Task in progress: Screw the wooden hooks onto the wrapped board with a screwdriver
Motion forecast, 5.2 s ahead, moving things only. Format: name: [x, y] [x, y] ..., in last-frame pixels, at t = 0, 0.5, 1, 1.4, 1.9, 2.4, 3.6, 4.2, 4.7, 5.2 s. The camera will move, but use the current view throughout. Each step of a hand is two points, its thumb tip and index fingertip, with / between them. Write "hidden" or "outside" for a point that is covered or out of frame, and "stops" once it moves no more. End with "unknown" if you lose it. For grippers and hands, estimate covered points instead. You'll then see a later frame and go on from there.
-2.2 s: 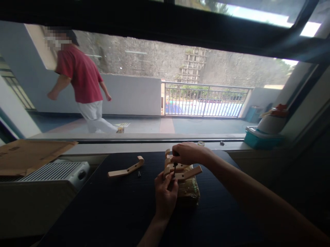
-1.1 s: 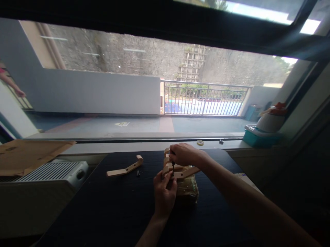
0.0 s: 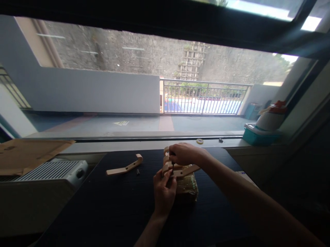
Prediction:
left hand: [174, 177]/[173, 169] [175, 177]/[173, 169] [174, 177]/[173, 169] [174, 177]/[172, 169] [174, 177]/[172, 169] [170, 189]/[169, 180] [166, 182]/[164, 176] stops
right hand: [170, 158]/[171, 159] [171, 156]/[170, 155] [167, 155]/[170, 154] [169, 151]/[171, 153] [169, 154]/[169, 155] [171, 158]/[173, 161] stops

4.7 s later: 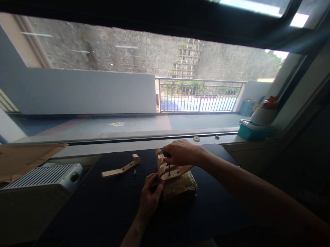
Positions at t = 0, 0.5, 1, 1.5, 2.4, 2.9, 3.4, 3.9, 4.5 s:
small black screwdriver: [169, 163] [169, 164] [170, 163] [169, 164] [170, 163] [168, 164] [168, 164] [169, 164] [181, 161]
left hand: [163, 181]/[162, 175] [163, 182]/[162, 176] [163, 182]/[162, 176] [160, 183]/[160, 173] [160, 182]/[160, 172] [161, 182]/[160, 172] [160, 182]/[159, 172] [162, 182]/[158, 171] [162, 181]/[157, 169]
right hand: [166, 159]/[166, 159] [166, 159]/[166, 158] [166, 158]/[169, 159] [167, 159]/[167, 160] [168, 157]/[170, 158] [163, 156]/[165, 156] [165, 158]/[166, 159] [166, 158]/[167, 158] [184, 164]/[183, 165]

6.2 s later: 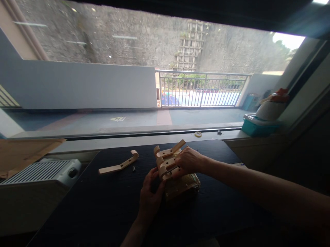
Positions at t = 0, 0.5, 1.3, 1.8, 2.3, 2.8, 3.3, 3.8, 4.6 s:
small black screwdriver: [178, 168] [182, 157] [169, 167] [167, 163] stops
right hand: [172, 178]/[180, 166] [181, 163]/[181, 159] [172, 168]/[174, 168] [169, 169]/[168, 161] [169, 164]/[162, 160] [171, 166]/[168, 163] [172, 168]/[168, 163] [170, 170]/[168, 162] [172, 167]/[168, 162]

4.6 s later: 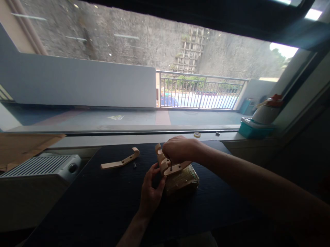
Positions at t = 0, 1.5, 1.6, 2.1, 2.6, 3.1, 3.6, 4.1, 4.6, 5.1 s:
right hand: [174, 162]/[170, 159] [172, 157]/[169, 156] [173, 156]/[171, 155] [176, 157]/[175, 157] [175, 159]/[171, 157] [173, 156]/[168, 155] [172, 157]/[168, 156] [170, 155]/[171, 153] [171, 155]/[170, 155] [172, 156]/[168, 155]

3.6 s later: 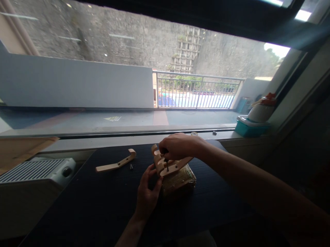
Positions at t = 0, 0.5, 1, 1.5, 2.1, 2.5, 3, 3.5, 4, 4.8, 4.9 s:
left hand: [161, 178]/[154, 165] [161, 178]/[154, 165] [161, 178]/[154, 166] [161, 178]/[154, 165] [169, 187]/[153, 164] [170, 191]/[155, 164] [167, 188]/[155, 164] stops

